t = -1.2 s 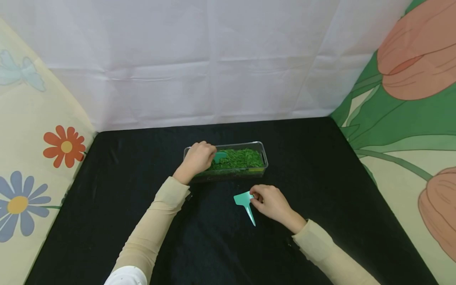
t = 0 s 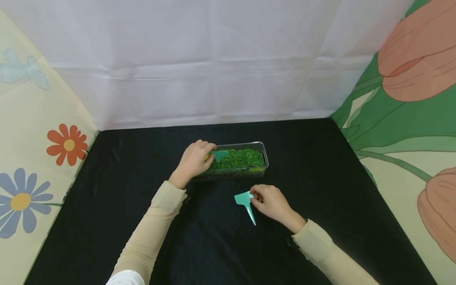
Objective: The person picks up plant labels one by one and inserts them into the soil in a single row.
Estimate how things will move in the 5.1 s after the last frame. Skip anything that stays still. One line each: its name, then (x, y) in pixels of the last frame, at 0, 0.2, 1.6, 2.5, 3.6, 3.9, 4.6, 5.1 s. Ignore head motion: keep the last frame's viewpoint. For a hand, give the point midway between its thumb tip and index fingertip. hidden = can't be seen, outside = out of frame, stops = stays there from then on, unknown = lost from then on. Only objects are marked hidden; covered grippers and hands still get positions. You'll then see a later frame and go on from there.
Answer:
left hand: (225, 152) (222, 153) (210, 195) (225, 197) (247, 194) stops

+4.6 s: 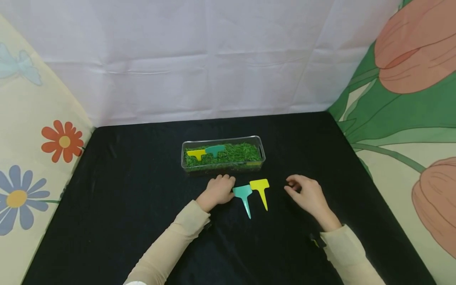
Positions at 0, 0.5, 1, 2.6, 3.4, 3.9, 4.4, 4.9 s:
teal T-shaped plant label: (244, 196) (244, 196) (244, 195) (245, 195) (247, 196) (248, 193) (246, 183) (245, 181)
left hand: (244, 190) (245, 190) (245, 189) (243, 191) (246, 190) (249, 190) (248, 183) (246, 180)

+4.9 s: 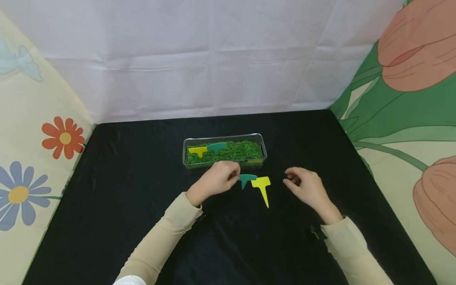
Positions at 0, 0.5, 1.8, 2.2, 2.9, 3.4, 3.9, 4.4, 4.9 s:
teal T-shaped plant label: (247, 179) (245, 178) (246, 177) (247, 177) (245, 176) (244, 171) (241, 159) (237, 146) (233, 145)
left hand: (248, 178) (246, 177) (249, 176) (249, 176) (246, 176) (235, 182) (229, 189) stops
right hand: (294, 178) (287, 172) (260, 173) (255, 177) (256, 175) (255, 169) (253, 156) (249, 144) (244, 141)

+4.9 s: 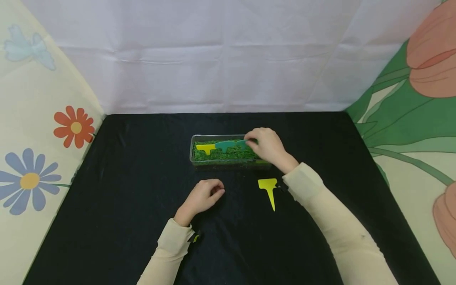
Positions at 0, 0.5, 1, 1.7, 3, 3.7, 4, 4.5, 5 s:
right hand: (254, 141) (252, 141) (250, 141) (249, 143) (249, 143) (251, 142) (253, 142) (264, 144) (277, 152)

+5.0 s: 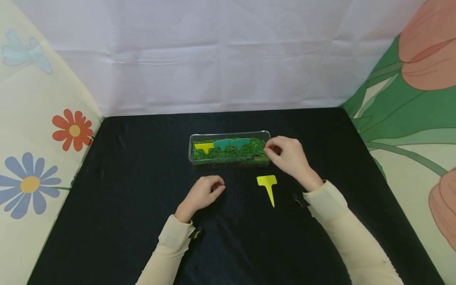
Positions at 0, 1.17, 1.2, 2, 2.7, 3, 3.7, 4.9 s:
left hand: (234, 188) (236, 187) (236, 187) (246, 181) (263, 177) (267, 180) (271, 180) (274, 186)
right hand: (275, 149) (297, 173) stops

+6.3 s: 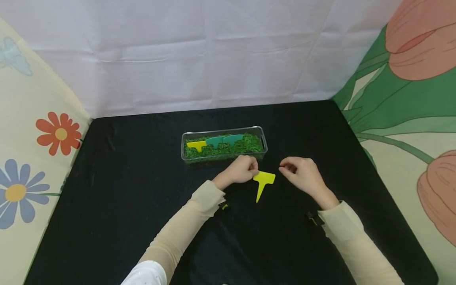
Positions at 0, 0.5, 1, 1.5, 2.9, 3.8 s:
yellow T-shaped plant label: (263, 182) (265, 174) (266, 173) (269, 171) (268, 161) (259, 136)
left hand: (267, 173) (269, 169) (271, 168) (272, 167) (243, 179) (230, 184)
right hand: (290, 168) (290, 165) (284, 167) (281, 169) (281, 160) (273, 135)

